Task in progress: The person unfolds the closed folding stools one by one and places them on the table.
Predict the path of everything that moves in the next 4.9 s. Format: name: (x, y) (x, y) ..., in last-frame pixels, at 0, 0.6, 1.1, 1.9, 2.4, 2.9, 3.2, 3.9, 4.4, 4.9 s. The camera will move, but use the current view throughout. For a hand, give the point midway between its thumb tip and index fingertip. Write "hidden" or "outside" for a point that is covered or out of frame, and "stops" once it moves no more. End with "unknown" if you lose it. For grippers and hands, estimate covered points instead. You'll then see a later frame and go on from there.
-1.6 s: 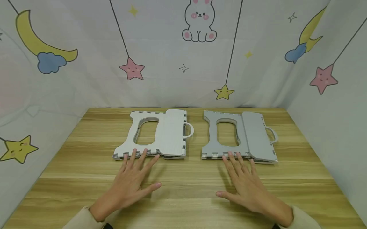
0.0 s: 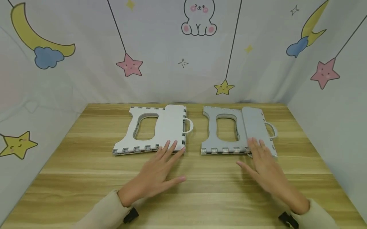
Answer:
gray folding stool: (239, 131) (239, 131) (239, 131) (239, 131) (239, 131) (239, 131) (240, 131) (240, 128) (241, 124) (242, 118)
left hand: (182, 161) (198, 158) (208, 154) (216, 147) (214, 150) (216, 150) stops
right hand: (240, 148) (261, 134) (272, 126) (278, 124) (273, 125) (273, 125) (274, 126) (277, 121) (282, 111) (286, 99)

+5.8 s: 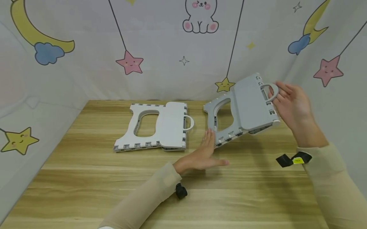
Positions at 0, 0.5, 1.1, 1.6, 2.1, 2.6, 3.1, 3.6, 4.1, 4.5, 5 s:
gray folding stool: (241, 110) (237, 107) (233, 105) (229, 103) (224, 103) (219, 101) (214, 101) (210, 103) stops
left hand: (217, 144) (216, 142) (215, 140) (212, 138) (208, 137) (206, 136) (204, 136) (203, 136) (203, 130) stops
right hand: (277, 83) (266, 73) (259, 69) unknown

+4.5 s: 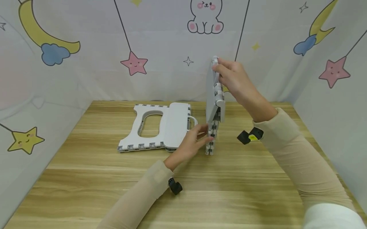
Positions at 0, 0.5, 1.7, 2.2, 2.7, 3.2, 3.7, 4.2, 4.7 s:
gray folding stool: (215, 104) (215, 105) (215, 105) (215, 105) (216, 106) (217, 106) (221, 107) (224, 108) (226, 108)
right hand: (211, 63) (221, 64) (213, 132) (209, 134) (211, 132) (216, 132) (222, 131) (227, 131) (230, 132)

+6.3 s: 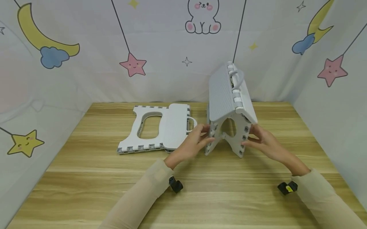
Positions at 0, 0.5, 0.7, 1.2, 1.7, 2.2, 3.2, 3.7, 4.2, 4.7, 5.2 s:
gray folding stool: (229, 110) (232, 110) (232, 110) (234, 111) (235, 111) (236, 111) (237, 111) stops
left hand: (209, 133) (210, 133) (210, 133) (210, 133) (211, 134) (212, 133) (219, 94) (232, 90) unknown
right hand: (238, 131) (241, 131) (242, 131) (244, 132) (247, 132) (248, 134) (254, 93) (243, 89) stops

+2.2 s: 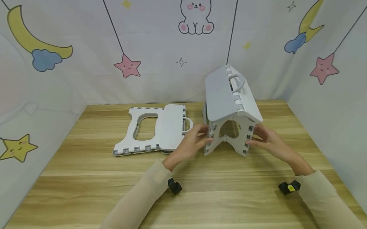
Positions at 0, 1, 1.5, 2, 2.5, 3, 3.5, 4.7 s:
left hand: (208, 133) (213, 94) (225, 90) unknown
right hand: (243, 133) (247, 92) (237, 88) (236, 88) (237, 87) (238, 88) (240, 90) (240, 94)

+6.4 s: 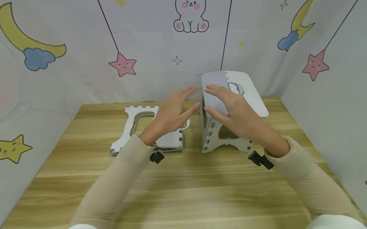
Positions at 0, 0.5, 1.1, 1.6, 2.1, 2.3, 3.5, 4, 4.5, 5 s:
white folding stool: (151, 127) (151, 127) (151, 127) (151, 127) (151, 127) (151, 127) (151, 125) (149, 120) (145, 115) (138, 110)
left hand: (195, 96) (175, 104) (149, 118) (138, 127) (133, 134) (133, 135) (131, 136) (127, 134) (123, 132) (117, 130)
right hand: (202, 100) (180, 117) (173, 117) (176, 118) (184, 120) (183, 122) (177, 119) (176, 109) (168, 99) (155, 89)

